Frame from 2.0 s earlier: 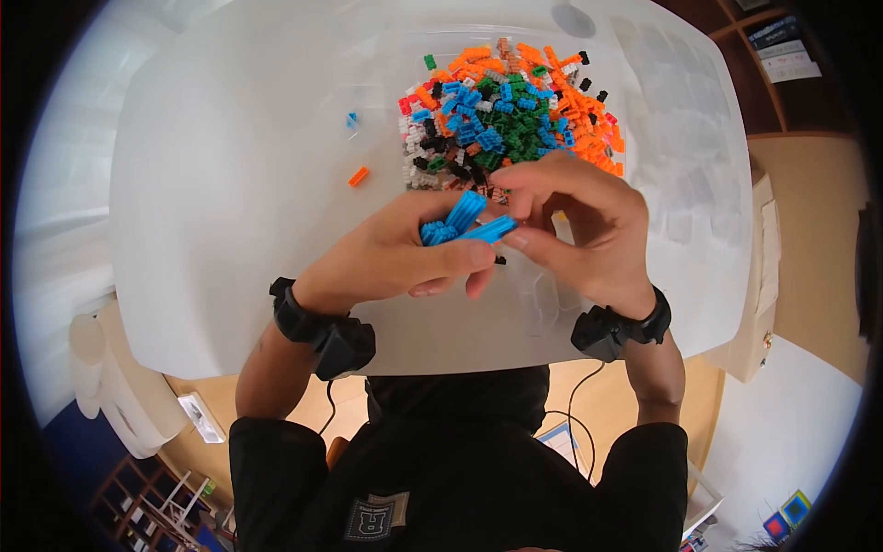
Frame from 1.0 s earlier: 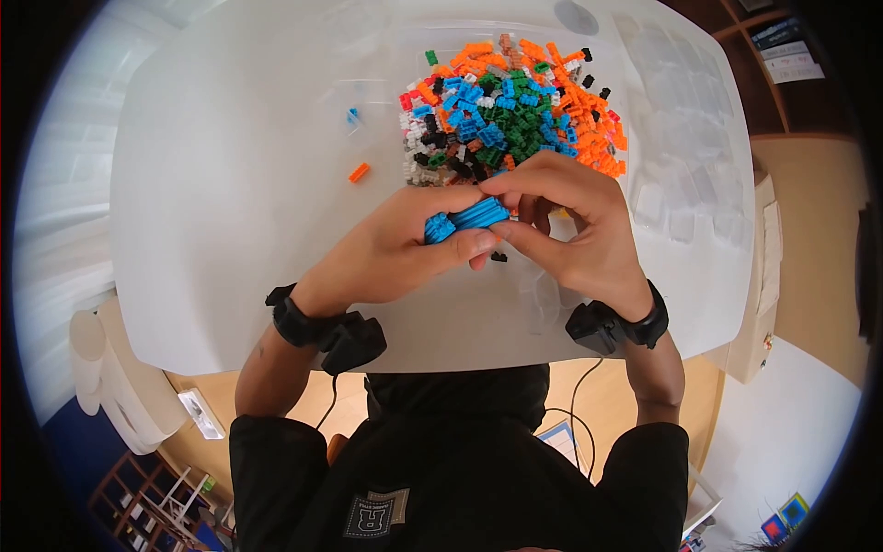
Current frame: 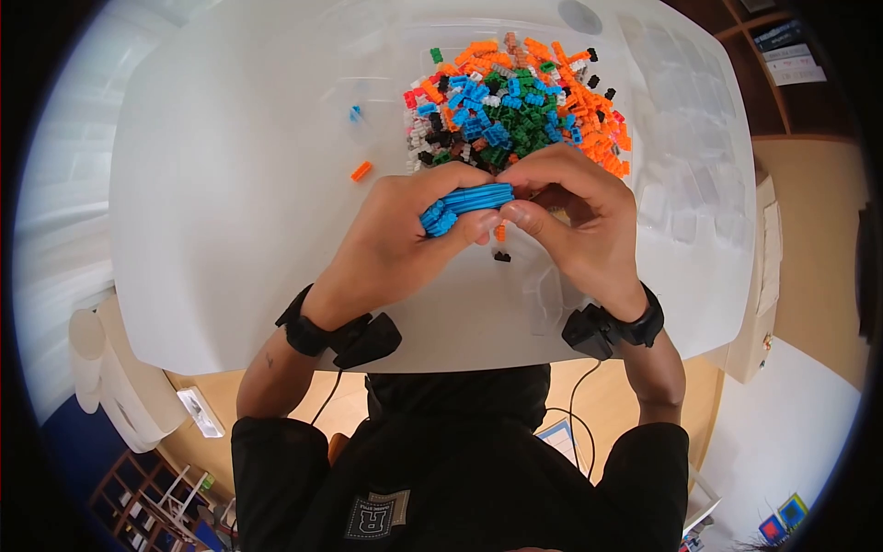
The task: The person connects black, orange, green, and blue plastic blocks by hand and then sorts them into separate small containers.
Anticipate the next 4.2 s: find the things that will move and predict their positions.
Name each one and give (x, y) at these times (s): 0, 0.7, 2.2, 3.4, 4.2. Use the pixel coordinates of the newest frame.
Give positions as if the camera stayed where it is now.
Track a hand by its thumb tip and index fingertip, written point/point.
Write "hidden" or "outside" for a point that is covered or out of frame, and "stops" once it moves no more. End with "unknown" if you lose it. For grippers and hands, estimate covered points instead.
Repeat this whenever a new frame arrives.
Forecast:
long blue block stack: (480, 197) (478, 205) (470, 205) (449, 158) (494, 195)
L-shaped blue block assembly: (436, 219) (434, 229) (424, 209) (413, 182) (435, 216)
left hand: (489, 220)/(496, 193) (489, 227)/(494, 202) (496, 221)/(493, 237) (470, 167)/(481, 137) (499, 219)/(506, 192)
right hand: (509, 210)/(506, 179) (508, 215)/(502, 184) (503, 226)/(505, 197) (561, 147)/(553, 112) (509, 220)/(512, 174)

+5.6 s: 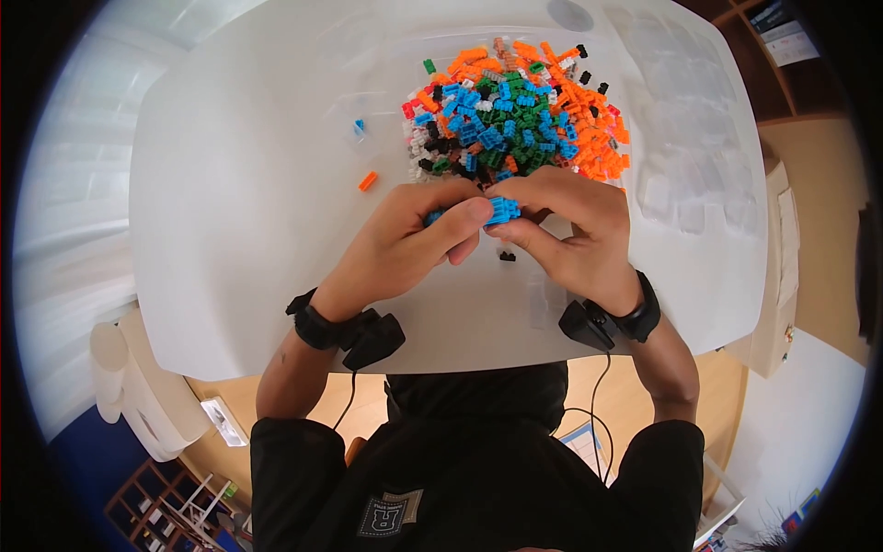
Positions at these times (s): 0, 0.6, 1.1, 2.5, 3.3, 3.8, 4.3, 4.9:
long blue block stack: (494, 210) (499, 220) (471, 217) (469, 205) (472, 195) (472, 209) (475, 221) (471, 220)
small blue block: hidden hidden hidden (517, 179) (546, 131) hidden hidden hidden
left hand: (485, 201)/(479, 242) (487, 211)/(483, 242) (483, 226)/(477, 234) (477, 208)/(484, 225) (475, 201)/(490, 202) (492, 217)/(493, 228) (494, 233)/(495, 243) (489, 236)/(498, 243)
right hand: (496, 230)/(498, 195) (497, 238)/(499, 197) (499, 240)/(498, 205) (519, 202)/(513, 170) (551, 147)/(543, 110) (498, 236)/(495, 197) (507, 242)/(500, 213) (506, 244)/(498, 208)

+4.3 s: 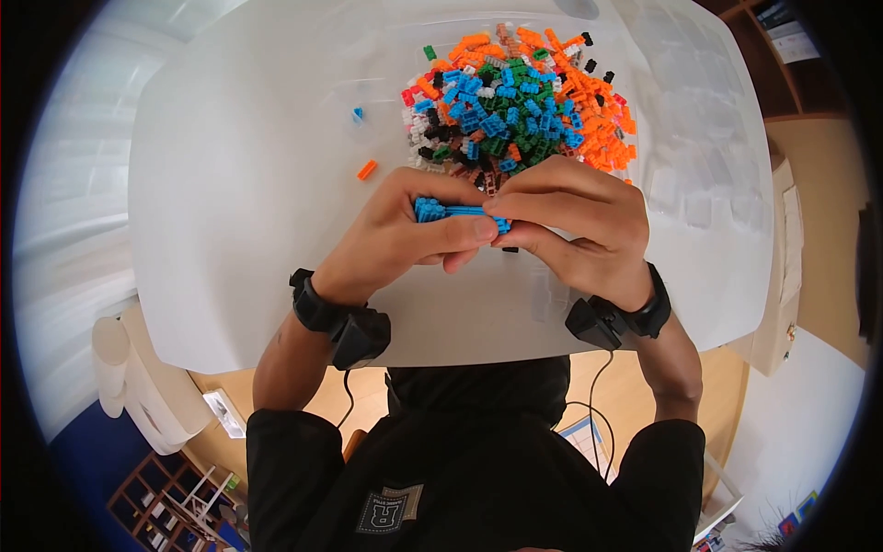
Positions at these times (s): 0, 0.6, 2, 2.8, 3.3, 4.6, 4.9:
long blue block stack: (473, 213) (469, 211) (486, 197) (454, 186) (460, 184) (478, 196) (484, 203)
L-shaped blue block assembly: (428, 210) (421, 207) (423, 197) (414, 193) (422, 192) stops
small blue block: hidden hidden hidden (495, 195) (509, 184) hidden hidden
left hand: (493, 225)/(494, 235) (487, 228)/(497, 235) (479, 185)/(486, 218) (472, 193)/(488, 195) (476, 178)/(492, 196) (477, 192)/(484, 197) (478, 204)/(492, 202)
right hand: (506, 234)/(499, 203) (505, 236)/(497, 199) (497, 214)/(496, 185) (494, 212)/(493, 180) (507, 200)/(506, 169) (494, 218)/(498, 184) (500, 222)/(498, 190)

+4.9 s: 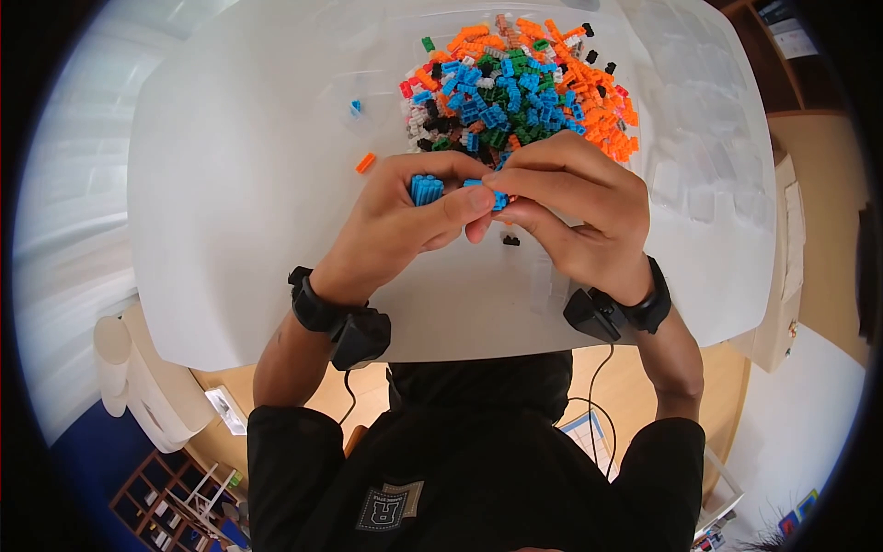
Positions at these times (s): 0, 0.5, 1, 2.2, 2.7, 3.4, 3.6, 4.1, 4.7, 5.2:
long blue block stack: (488, 193) (486, 180) (490, 187) (486, 177) (494, 180) (499, 205) (496, 199) (496, 191) (510, 201) (506, 209)
left hand: (483, 194)/(496, 192) (472, 178)/(487, 185) (484, 184)/(496, 185) (472, 178)/(490, 181) (477, 172)/(492, 182) (496, 206)/(503, 210) (491, 203)/(498, 209) (486, 191)/(498, 197) (499, 204)/(510, 206) (498, 212)/(502, 214)
right hand: (505, 213)/(503, 179) (544, 152)/(532, 100) (500, 208)/(495, 168) (545, 155)/(529, 124) (508, 200)/(506, 153) (514, 220)/(506, 186) (524, 210)/(515, 173) (548, 143)/(540, 99) (509, 217)/(505, 184) (509, 223)/(504, 195)

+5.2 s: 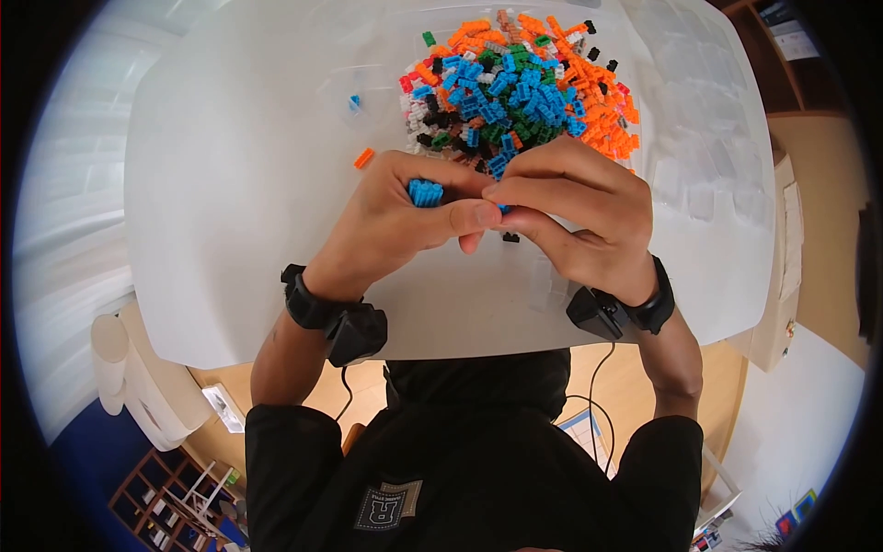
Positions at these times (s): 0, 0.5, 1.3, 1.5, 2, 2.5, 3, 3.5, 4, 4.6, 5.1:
long blue block stack: (502, 207) (497, 206) (502, 206) (503, 189) hidden hidden hidden hidden hidden hidden hidden
L-shaped blue block assembly: (425, 193) (421, 194) (426, 193) (424, 186) (410, 171) (415, 171) (426, 142) (444, 138) (468, 162) (480, 166) (489, 171)
left hand: (494, 210)/(498, 211) (496, 216)/(499, 219) (494, 214)/(504, 207) (494, 199)/(499, 200) (475, 176)/(481, 165) (474, 171)/(485, 173) (439, 161)/(467, 106) (456, 152)/(478, 96) (476, 170)/(504, 137) (497, 179)/(519, 123) (504, 187)/(537, 136)
right hand: (505, 222)/(500, 192) (511, 227)/(506, 194) (506, 223)/(501, 188) (517, 207)/(513, 174) (561, 122)/(560, 87) (541, 155)/(536, 116) (539, 377)/(511, 363) (562, 334)/(525, 302) (544, 189)/(514, 135) (491, 214)/(485, 142) (501, 212)/(493, 149)

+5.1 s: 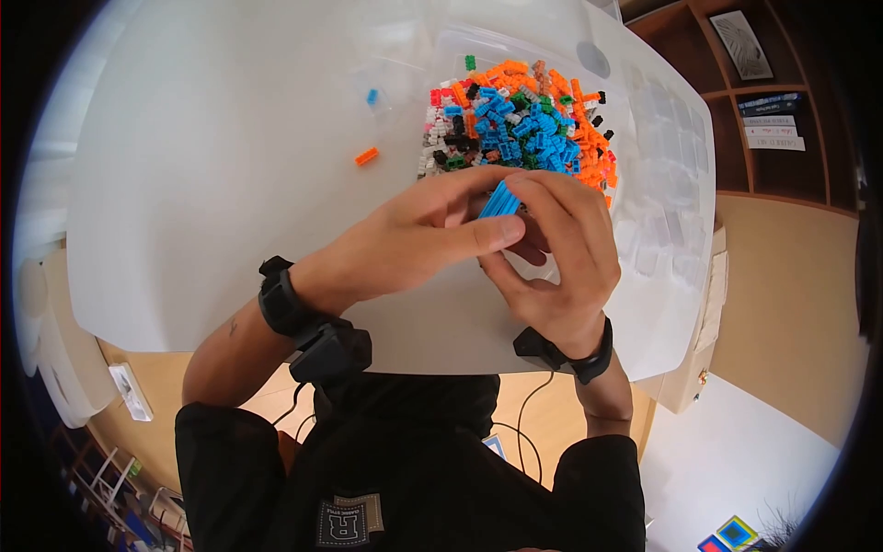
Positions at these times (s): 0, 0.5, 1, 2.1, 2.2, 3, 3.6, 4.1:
L-shaped blue block assembly: (499, 204) (505, 220) (501, 206) (520, 212) (522, 213) (520, 215) (518, 214) (527, 224)
left hand: (520, 224)/(545, 183) (491, 215)/(515, 202) (475, 224)/(499, 187) (465, 207)/(504, 175) (465, 207)/(503, 175) (465, 210)/(502, 178) (466, 213)/(497, 183) (481, 224)/(504, 192)
right hand: (492, 243)/(516, 187) (485, 253)/(532, 189) (498, 241)/(523, 184) (534, 237)/(555, 206) stops

